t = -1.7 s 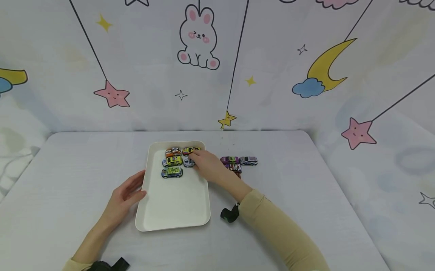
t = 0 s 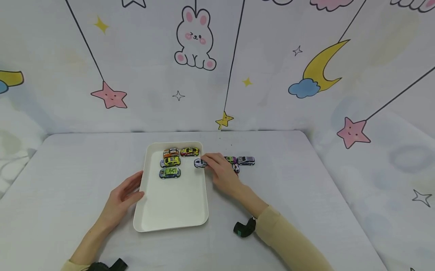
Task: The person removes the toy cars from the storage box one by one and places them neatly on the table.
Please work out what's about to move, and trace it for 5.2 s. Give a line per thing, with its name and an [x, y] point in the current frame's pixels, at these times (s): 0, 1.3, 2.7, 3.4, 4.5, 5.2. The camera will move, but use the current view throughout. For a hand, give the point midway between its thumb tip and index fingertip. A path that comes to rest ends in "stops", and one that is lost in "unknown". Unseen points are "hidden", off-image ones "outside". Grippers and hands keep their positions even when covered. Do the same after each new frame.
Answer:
white and blue toy car: [202, 163] [238, 165] [246, 168] stops
right hand: [205, 163] [243, 164] [250, 168] [250, 167] [219, 166] [190, 166]

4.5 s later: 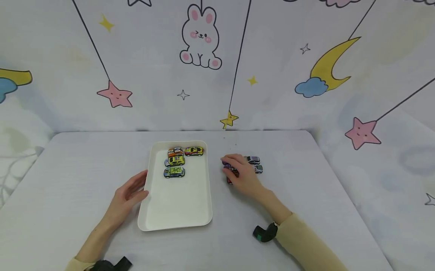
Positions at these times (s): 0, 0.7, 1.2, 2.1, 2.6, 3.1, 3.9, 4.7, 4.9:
yellow toy car with red trim: [194, 151] [194, 151] [192, 151] [192, 155] [191, 155] [192, 154] [208, 165] [226, 171] [231, 171]
right hand: [223, 166] [194, 166] [194, 153] [195, 154] [194, 155] [195, 154] [213, 166] [235, 171] [238, 171]

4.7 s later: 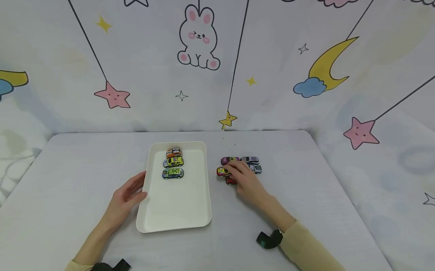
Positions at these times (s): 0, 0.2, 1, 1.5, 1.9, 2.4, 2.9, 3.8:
yellow toy car with red trim: [224, 172] [229, 171] [246, 173] [251, 175] [250, 178] [250, 178] [250, 177] hidden
right hand: [233, 172] [237, 172] [251, 173] [257, 175] [255, 177] [255, 178] [255, 177] [240, 178]

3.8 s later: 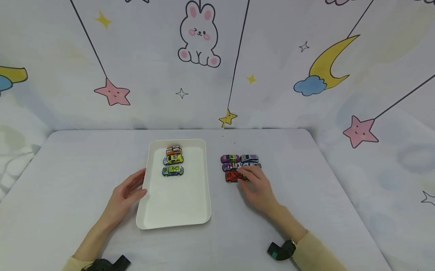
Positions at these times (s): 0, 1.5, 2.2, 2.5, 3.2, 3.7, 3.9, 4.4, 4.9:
green and blue toy car: [173, 170] [173, 170] [172, 171] [172, 170] [174, 171] [176, 171] [179, 170] [187, 169] [206, 168]
right hand: [240, 176] [182, 172] [178, 172] [179, 172] [180, 172] [182, 171] [184, 171] [195, 170] [214, 170]

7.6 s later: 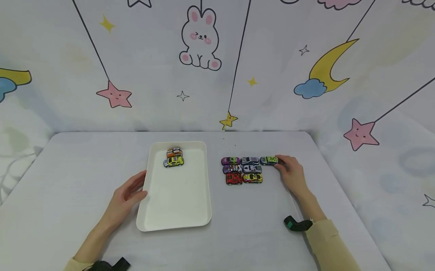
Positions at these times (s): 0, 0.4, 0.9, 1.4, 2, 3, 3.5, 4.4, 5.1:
right hand: [278, 161] [277, 161] [277, 162] [277, 161] [279, 160] [230, 166] [192, 178] [181, 163] [180, 165]

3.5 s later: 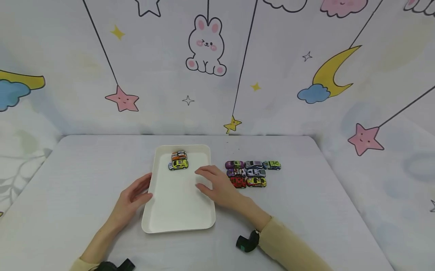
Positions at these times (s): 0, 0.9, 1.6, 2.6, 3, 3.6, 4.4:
yellow and white toy car: [178, 164] [178, 164] [180, 166] [180, 168] [188, 168] [201, 170] [215, 174]
right hand: [197, 180] [186, 166] [185, 167] [186, 169] [195, 170] [209, 172] [224, 175]

